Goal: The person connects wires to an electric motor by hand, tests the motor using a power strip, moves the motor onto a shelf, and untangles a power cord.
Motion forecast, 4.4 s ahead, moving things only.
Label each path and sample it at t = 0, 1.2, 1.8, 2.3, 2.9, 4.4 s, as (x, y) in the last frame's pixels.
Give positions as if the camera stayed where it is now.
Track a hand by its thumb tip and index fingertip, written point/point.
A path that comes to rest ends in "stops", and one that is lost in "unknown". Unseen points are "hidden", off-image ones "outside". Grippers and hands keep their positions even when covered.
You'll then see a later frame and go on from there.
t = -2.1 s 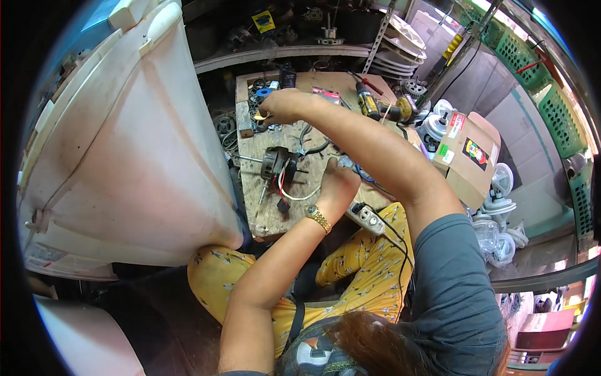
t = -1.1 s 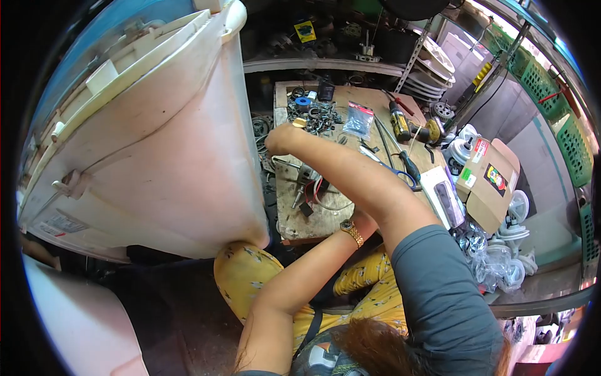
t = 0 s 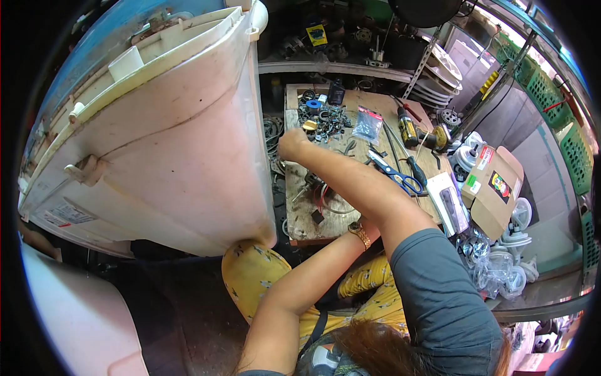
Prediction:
black electric motor with wires: (316, 185) (329, 174) (329, 175) (326, 176) (328, 176) (321, 177)
left hand: (398, 207)/(405, 199) (366, 191)/(367, 194) (367, 195)/(368, 197) (372, 205)/(368, 206) (374, 203)/(370, 202) (379, 211)/(378, 207)
right hand: (282, 151)/(286, 150) (406, 209)/(414, 191) (437, 183)/(433, 186) (422, 201)/(421, 201) (387, 199)/(382, 194) (384, 268)/(384, 251)

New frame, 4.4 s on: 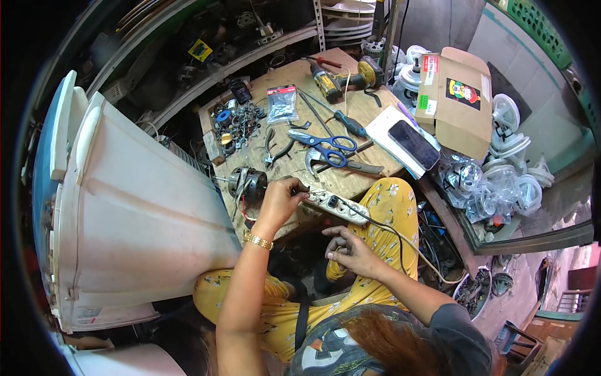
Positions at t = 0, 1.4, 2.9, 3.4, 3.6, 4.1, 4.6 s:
left hand: (304, 195)/(302, 191) (312, 192)/(311, 188) (329, 178)/(329, 163) unknown
right hand: (328, 255)/(325, 235) (326, 256)/(321, 246) (206, 178)/(211, 168) (209, 190)/(217, 176) (211, 190)/(218, 178) stops

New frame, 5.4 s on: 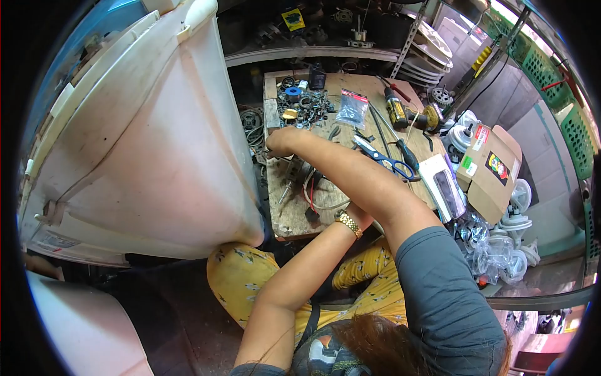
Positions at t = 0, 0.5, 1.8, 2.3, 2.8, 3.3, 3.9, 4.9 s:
left hand: (389, 188)/(396, 176) (382, 186)/(390, 178) (382, 183)/(390, 178) (385, 192)/(395, 187) (383, 187)/(390, 182) (385, 183)/(386, 173) (377, 180)/(386, 175) (377, 183)/(385, 176)

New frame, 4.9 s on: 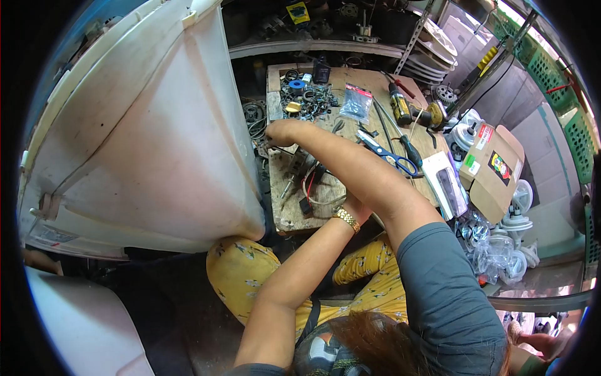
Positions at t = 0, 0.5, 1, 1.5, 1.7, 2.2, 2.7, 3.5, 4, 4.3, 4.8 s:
white power strip: hidden hidden (392, 222) (391, 220) (386, 217) (444, 232) (439, 279) hidden hidden hidden hidden
left hand: (381, 178)/(389, 172) (379, 179)/(390, 173) (379, 183)/(378, 172) (371, 189)/(370, 188) (372, 193)/(371, 190) (371, 187)/(370, 172) (366, 203)/(363, 189) (293, 174)/(287, 164) (308, 186)/(302, 188) (306, 189)/(299, 189) (290, 184)/(278, 168)
right hand: (268, 149)/(270, 142) (273, 148)/(275, 141) (269, 132)/(280, 120) (406, 237)/(422, 205) (394, 246)/(414, 212) (451, 266)/(470, 246) (435, 297)/(450, 290) (430, 230)/(432, 225) (322, 214)/(327, 200) (325, 215)/(329, 197) (318, 188)/(324, 145)

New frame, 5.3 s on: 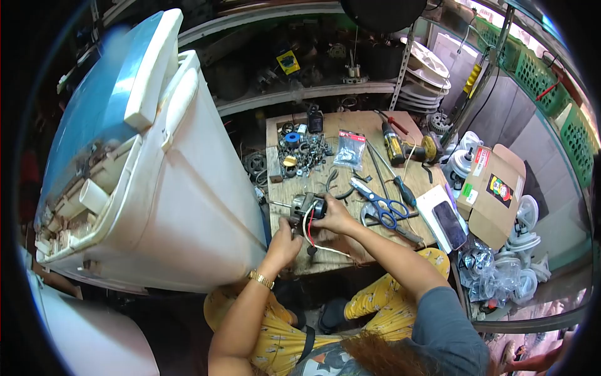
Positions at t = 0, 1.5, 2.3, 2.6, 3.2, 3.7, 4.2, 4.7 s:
black electric motor with wires: (308, 207) (350, 115) stops
red soldering iron with white cord: (395, 123) (395, 123) (347, 192) (289, 207) (323, 220) (331, 230) (315, 246) (340, 211)
left hand: (298, 235)/(289, 222) (318, 243)/(317, 226) (339, 211)/(345, 171) (324, 203)/(343, 173) (306, 161)/(323, 174) (336, 199)/(350, 196) (298, 182)/(318, 192) (344, 216)/(355, 207)
right hand: (311, 225)/(319, 196) (395, 125)/(404, 122) (362, 191)/(362, 180) (378, 200)/(377, 185) (383, 202)/(377, 194) (365, 257)/(365, 252) (377, 232)/(372, 225) (362, 246)/(361, 239)

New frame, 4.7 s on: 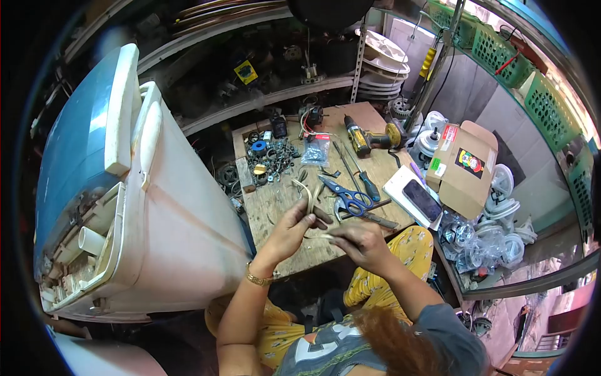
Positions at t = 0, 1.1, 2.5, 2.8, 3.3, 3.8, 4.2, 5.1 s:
red soldering iron with white cord: (309, 211) (299, 255) (281, 272) (269, 268) (291, 259) (290, 254) (287, 256) (304, 239)
left hand: (314, 216)/(323, 205) (309, 214)/(318, 225) (320, 242)/(319, 242) (297, 213)/(299, 212) (300, 212)/(304, 216) (290, 205)/(296, 210) (292, 205)/(295, 206) (274, 194)/(280, 200)
right hand: (333, 240)/(331, 234) (327, 196)/(330, 192) (324, 246)/(313, 224) (349, 231)/(338, 215) (338, 170)/(330, 170) (337, 174)/(331, 172) (306, 218)/(302, 201) (327, 174)/(322, 171)

